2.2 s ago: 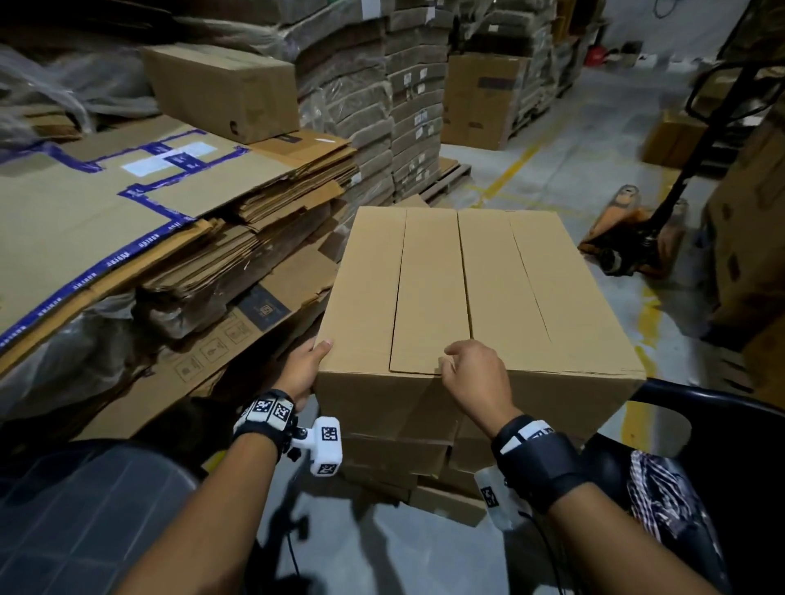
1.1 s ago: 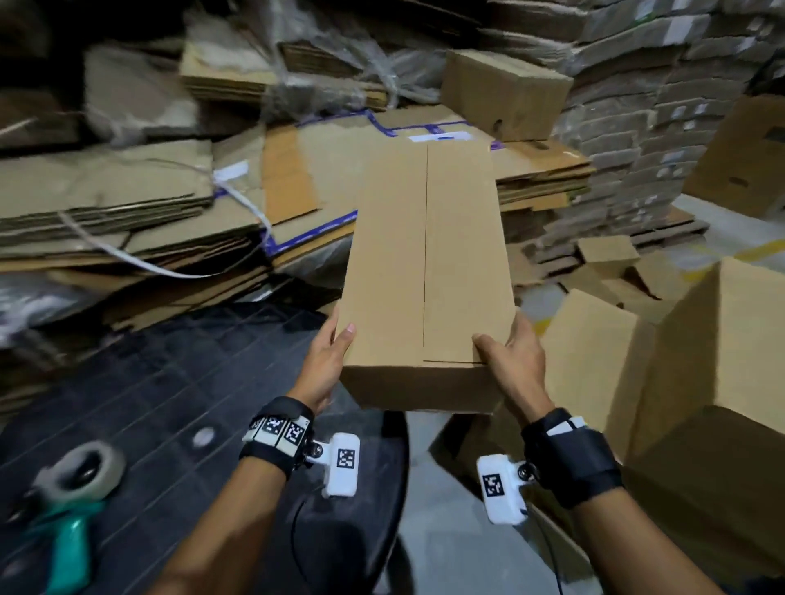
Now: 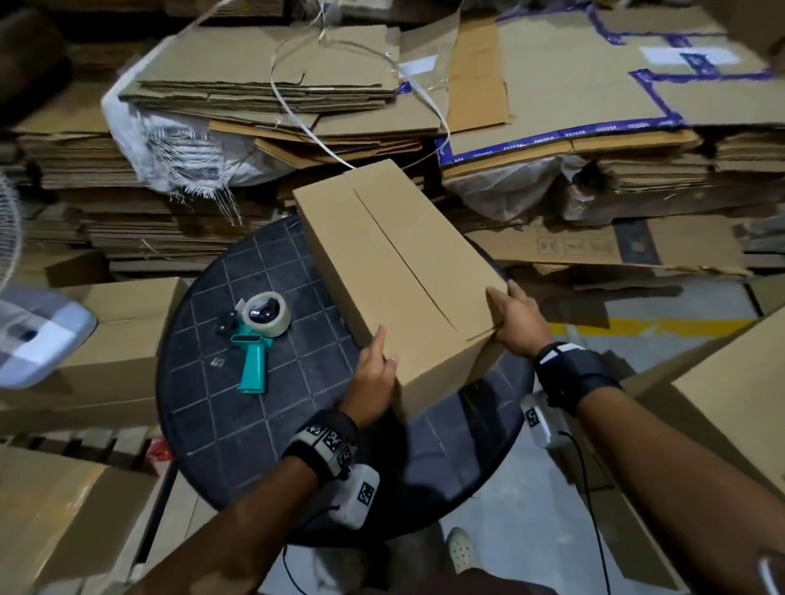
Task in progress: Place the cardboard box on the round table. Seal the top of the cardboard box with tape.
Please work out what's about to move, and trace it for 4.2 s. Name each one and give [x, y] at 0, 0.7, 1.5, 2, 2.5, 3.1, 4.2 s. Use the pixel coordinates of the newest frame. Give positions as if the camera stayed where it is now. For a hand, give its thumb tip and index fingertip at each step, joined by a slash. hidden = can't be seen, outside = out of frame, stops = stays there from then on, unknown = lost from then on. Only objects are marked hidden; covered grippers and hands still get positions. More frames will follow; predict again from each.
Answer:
long brown cardboard box: [399, 282] [428, 273] [436, 270] [424, 267] [424, 261] [406, 285] [381, 305]
teal tape dispenser with clear tape roll: [255, 336] [255, 336] [255, 336] [272, 333] [388, 322] [411, 232] [382, 228]
left hand: [392, 353]/[384, 324] [363, 299]/[370, 265] [277, 248]/[301, 239] [276, 248]/[294, 240] [310, 234]/[310, 237] [289, 298]/[278, 294] [290, 245]/[303, 255]
right hand: [495, 331]/[490, 293] [465, 352]/[469, 306] [273, 361]/[278, 363] [270, 364]/[268, 365] [410, 364]/[404, 360] [426, 266]/[438, 271] [392, 273]/[401, 266]

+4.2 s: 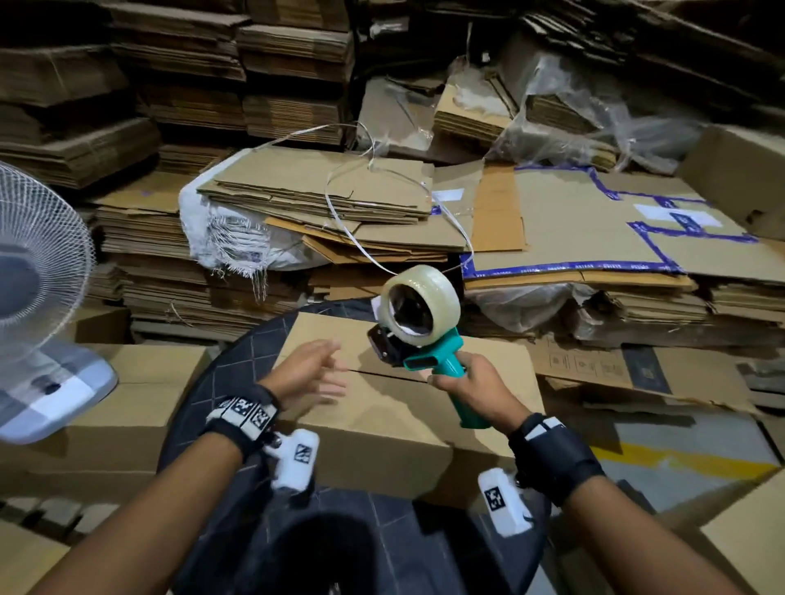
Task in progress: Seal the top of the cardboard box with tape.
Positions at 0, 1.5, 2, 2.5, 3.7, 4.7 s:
teal tape dispenser with clear tape roll: [423, 335] [328, 317] [320, 337] [318, 343] [355, 347] [421, 357]
left hand: [339, 339]/[345, 349] [244, 344]/[251, 340] [254, 358]/[258, 358] [279, 372]/[262, 366] [290, 361]/[296, 377] [337, 379]/[318, 351]
right hand: [430, 378]/[438, 372] [335, 355]/[335, 352] [335, 362]/[332, 357] [333, 365]/[331, 358] [378, 370]/[380, 364] [455, 379]/[452, 376]

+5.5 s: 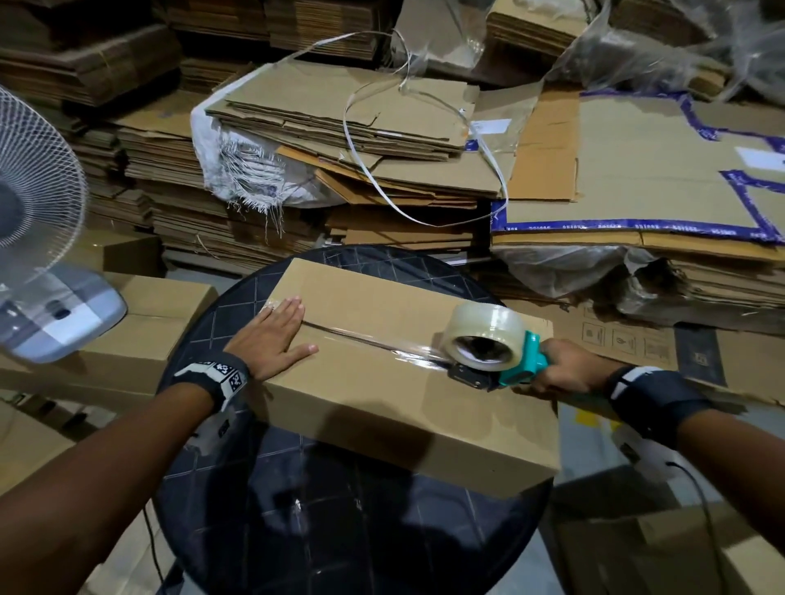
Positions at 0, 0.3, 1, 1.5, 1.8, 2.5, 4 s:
long brown cardboard box: [402, 368] [407, 370] [308, 348] [309, 351] [311, 354] [300, 338] [310, 335]
teal tape dispenser with clear tape roll: [494, 352] [528, 365] [419, 335] [440, 333] [499, 338] [499, 343] [502, 370]
left hand: [316, 344]/[303, 305] [325, 348]/[306, 308] [379, 379]/[361, 331] [377, 377]/[357, 335] [381, 379]/[360, 333] [454, 398]/[436, 341] [443, 390]/[437, 341]
right hand: [530, 388]/[528, 382] [553, 409]/[554, 391] [448, 374]/[451, 369] [481, 361]/[481, 357] [536, 377]/[535, 374] [521, 382]/[521, 375] [528, 396]/[535, 391]

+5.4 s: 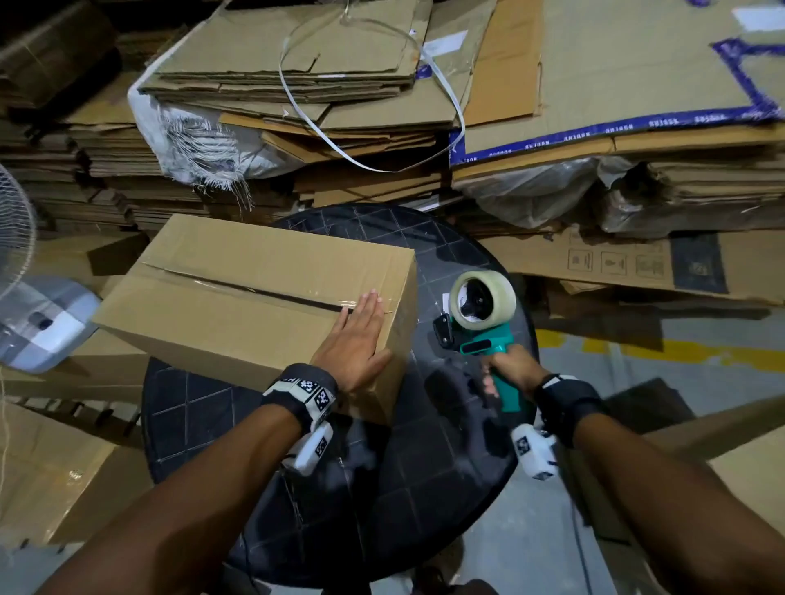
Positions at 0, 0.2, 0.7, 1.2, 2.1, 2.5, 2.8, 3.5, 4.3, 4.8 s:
long brown cardboard box: [264, 307] [269, 302] [254, 303] [237, 302] [230, 313] [228, 309] [230, 311] [239, 316] [237, 321] [247, 320]
teal tape dispenser with clear tape roll: [482, 326] [467, 348] [468, 358] stops
left hand: [392, 347]/[381, 300] [398, 350]/[381, 301] [380, 329]/[374, 294] [324, 333]/[323, 293] [336, 347]/[339, 299] [308, 351]/[324, 305] [319, 341]/[324, 296] [251, 326]/[249, 290] [163, 313]/[157, 285] [156, 314]/[144, 287]
right hand: [491, 373]/[489, 375] [455, 380]/[455, 382] [460, 347]/[457, 350] [367, 301]/[405, 301] [398, 315]/[390, 322] [402, 317]/[406, 312] [401, 316]/[402, 321] [389, 310]/[391, 324] [281, 321]/[330, 295] [173, 326]/[224, 298]

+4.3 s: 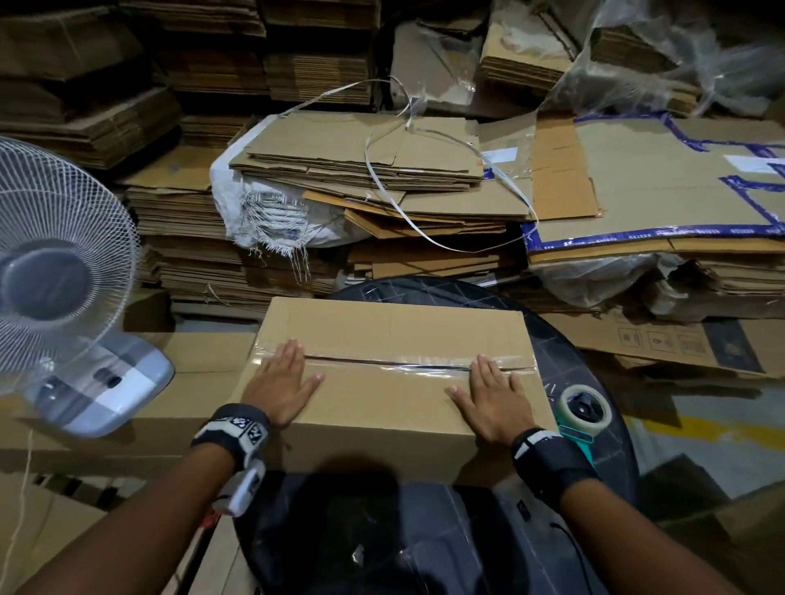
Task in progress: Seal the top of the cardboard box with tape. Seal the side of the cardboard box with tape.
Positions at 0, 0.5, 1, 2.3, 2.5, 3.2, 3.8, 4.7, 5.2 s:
long brown cardboard box: [392, 383] [405, 382] [393, 381] [408, 361] [413, 363] [432, 340] [431, 332] [432, 342] [431, 351]
teal tape dispenser with clear tape roll: [579, 424] [579, 424] [579, 424] [579, 424] [579, 424] [579, 424] [573, 432] [585, 364] [478, 363]
left hand: [320, 373]/[301, 345] [308, 373]/[286, 346] [300, 362]/[265, 339] [307, 407]/[294, 399] [318, 380]/[304, 361] [480, 426]/[472, 386] [530, 425]/[499, 370] [509, 401]/[487, 366] [416, 385]/[431, 387]
right hand: [452, 384]/[476, 360] [336, 386]/[369, 359] [488, 369]/[522, 357] [451, 379]/[463, 366] [435, 424]/[470, 394] [553, 423]/[548, 418] [570, 452]/[580, 470] [588, 411]/[597, 409] [497, 418]/[504, 418]

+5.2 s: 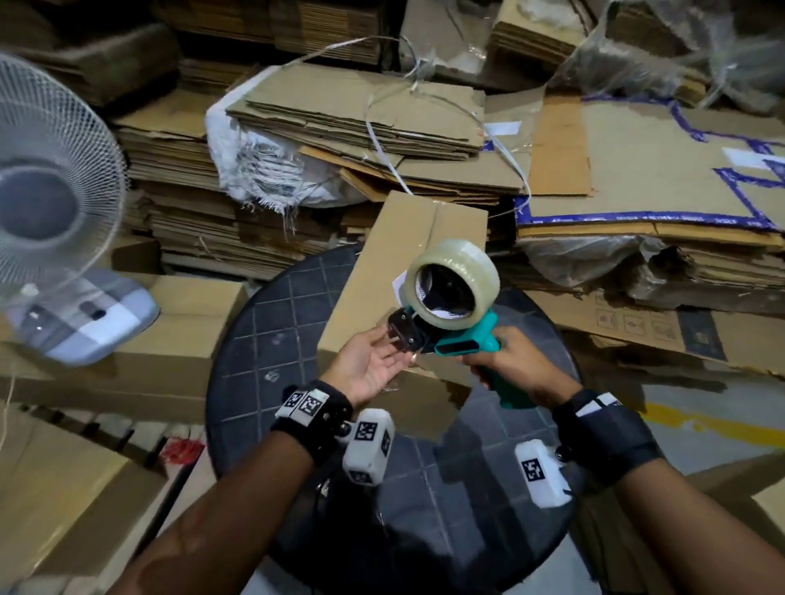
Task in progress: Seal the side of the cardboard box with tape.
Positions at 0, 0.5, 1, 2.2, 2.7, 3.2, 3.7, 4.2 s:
teal tape dispenser with clear tape roll: [449, 313] [411, 320] [414, 322] [387, 339] [390, 339] [388, 337] [382, 331] [446, 352]
left hand: [388, 328]/[403, 331] [365, 334]/[370, 326] [368, 340]/[375, 337] [307, 345]/[312, 337] [322, 358]/[321, 362] [315, 341]/[334, 345] [330, 338]/[338, 360] [330, 333]/[340, 355]
right hand: [459, 360]/[466, 362] [426, 367]/[433, 364] [434, 368]/[435, 364] [414, 368]/[418, 362] [413, 368]/[419, 362] [416, 367]/[417, 361] [407, 361]/[419, 362] [472, 386]/[489, 387]

